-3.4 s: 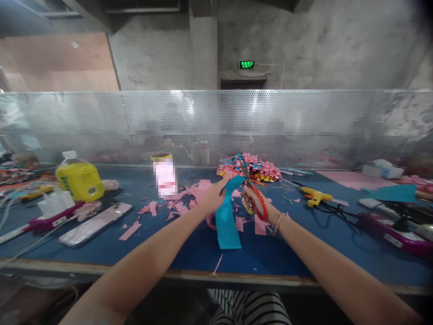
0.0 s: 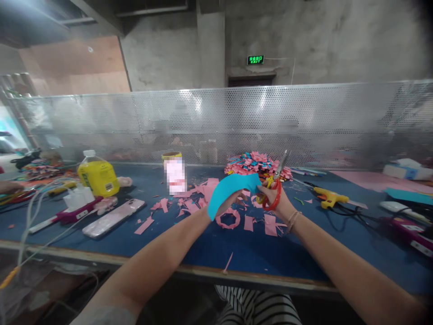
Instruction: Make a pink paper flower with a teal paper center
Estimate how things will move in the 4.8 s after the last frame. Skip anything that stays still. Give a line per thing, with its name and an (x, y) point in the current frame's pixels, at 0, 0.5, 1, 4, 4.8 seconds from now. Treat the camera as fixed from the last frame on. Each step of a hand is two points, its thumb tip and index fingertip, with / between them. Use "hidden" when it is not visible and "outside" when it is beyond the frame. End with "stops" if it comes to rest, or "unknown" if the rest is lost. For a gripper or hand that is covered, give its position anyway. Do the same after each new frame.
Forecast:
teal paper strip: (231, 187) (238, 185) (244, 184) (212, 187) (213, 188)
red and yellow scissors: (276, 181) (274, 182) (272, 183) (253, 193) (253, 194)
left hand: (247, 189)/(251, 186) (254, 213)/(249, 177) (239, 185)/(241, 187) (233, 179)/(241, 182) (236, 179)/(245, 185)

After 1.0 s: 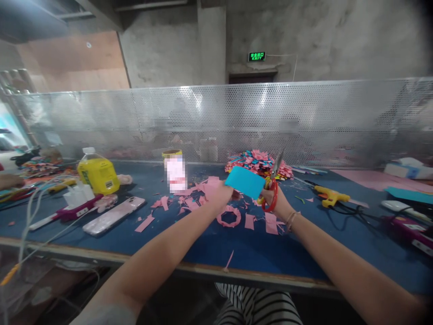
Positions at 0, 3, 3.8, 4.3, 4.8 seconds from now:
teal paper strip: (245, 182) (213, 185) (214, 186) (216, 186) (211, 182)
red and yellow scissors: (274, 181) (254, 191) stops
left hand: (240, 184)/(243, 186) (235, 177)/(243, 181) (237, 178)/(247, 183) (238, 180)/(246, 187) (233, 178)/(240, 188)
right hand: (253, 187)/(260, 185) (247, 185)/(247, 197) stops

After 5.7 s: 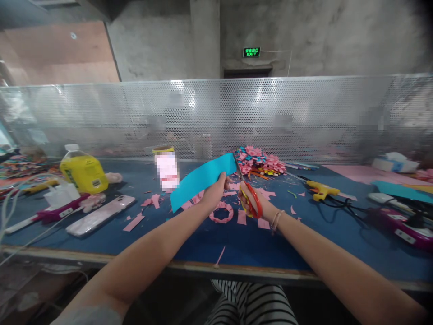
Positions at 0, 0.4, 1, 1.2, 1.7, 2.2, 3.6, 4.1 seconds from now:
teal paper strip: (203, 178) (203, 175) (206, 170) (206, 171) (207, 160) (209, 170) (212, 164) (219, 172)
left hand: (225, 173)/(230, 184) (224, 174)/(228, 186) (228, 173)/(230, 182) (230, 174)/(230, 184) (220, 167)/(221, 170) (224, 168)/(225, 172) (218, 167)/(218, 167) (226, 171)/(227, 169)
right hand: (240, 182)/(239, 196) (239, 182)/(239, 195) (236, 184)/(237, 197) (237, 184)/(238, 196) (233, 188)/(236, 197) (232, 188)/(237, 197) (232, 187)/(237, 198) (237, 182)/(237, 196)

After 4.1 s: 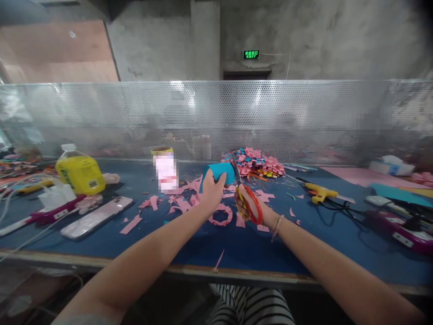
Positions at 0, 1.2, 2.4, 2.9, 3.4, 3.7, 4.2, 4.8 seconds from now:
teal paper strip: (219, 173) (217, 170) (215, 173) (222, 179) (228, 184) (231, 179) (214, 168) (221, 170)
red and yellow scissors: (244, 191) (254, 187) (241, 194) (255, 187) (258, 183) (258, 181) (245, 191) (245, 191)
right hand: (237, 184)/(236, 198) (238, 191)/(246, 188) (232, 189)/(232, 197) (241, 183)/(247, 187) (240, 187)/(249, 186) (242, 184)/(252, 184) (235, 194)/(239, 195) (233, 191)/(239, 198)

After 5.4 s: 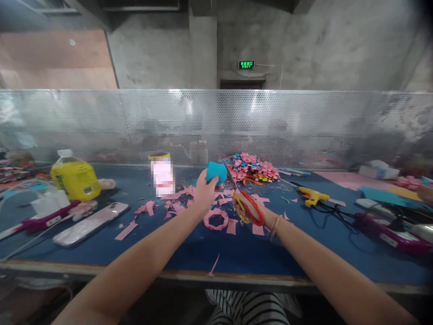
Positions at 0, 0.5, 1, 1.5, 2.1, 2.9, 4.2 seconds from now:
teal paper strip: (216, 173) (220, 174) (220, 173) (221, 173) (229, 174) (240, 177) (244, 191)

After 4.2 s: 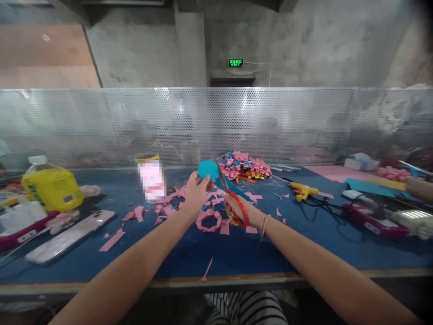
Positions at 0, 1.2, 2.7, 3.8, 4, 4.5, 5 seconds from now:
red and yellow scissors: (231, 195) (248, 196) (255, 201) stops
teal paper circle: (208, 171) (218, 190) (217, 183) (229, 218) (229, 218) (229, 220) hidden
pink paper flower ring: (209, 220) (209, 220) (209, 220) (209, 220) (217, 214) (223, 195) (229, 196)
yellow glue gun: (303, 190) (303, 190) (293, 173) (281, 195) stops
left hand: (211, 176)/(208, 176) (214, 191)/(213, 192) (216, 188)/(211, 184) (204, 214)/(206, 213) (214, 206)/(214, 204) (221, 191)/(218, 189) (224, 190)/(220, 190)
right hand: (222, 192)/(227, 205) (240, 196)/(245, 197) (289, 178)/(287, 177) (233, 211)/(231, 201) (233, 211)/(230, 207) (233, 218)/(234, 212) unknown

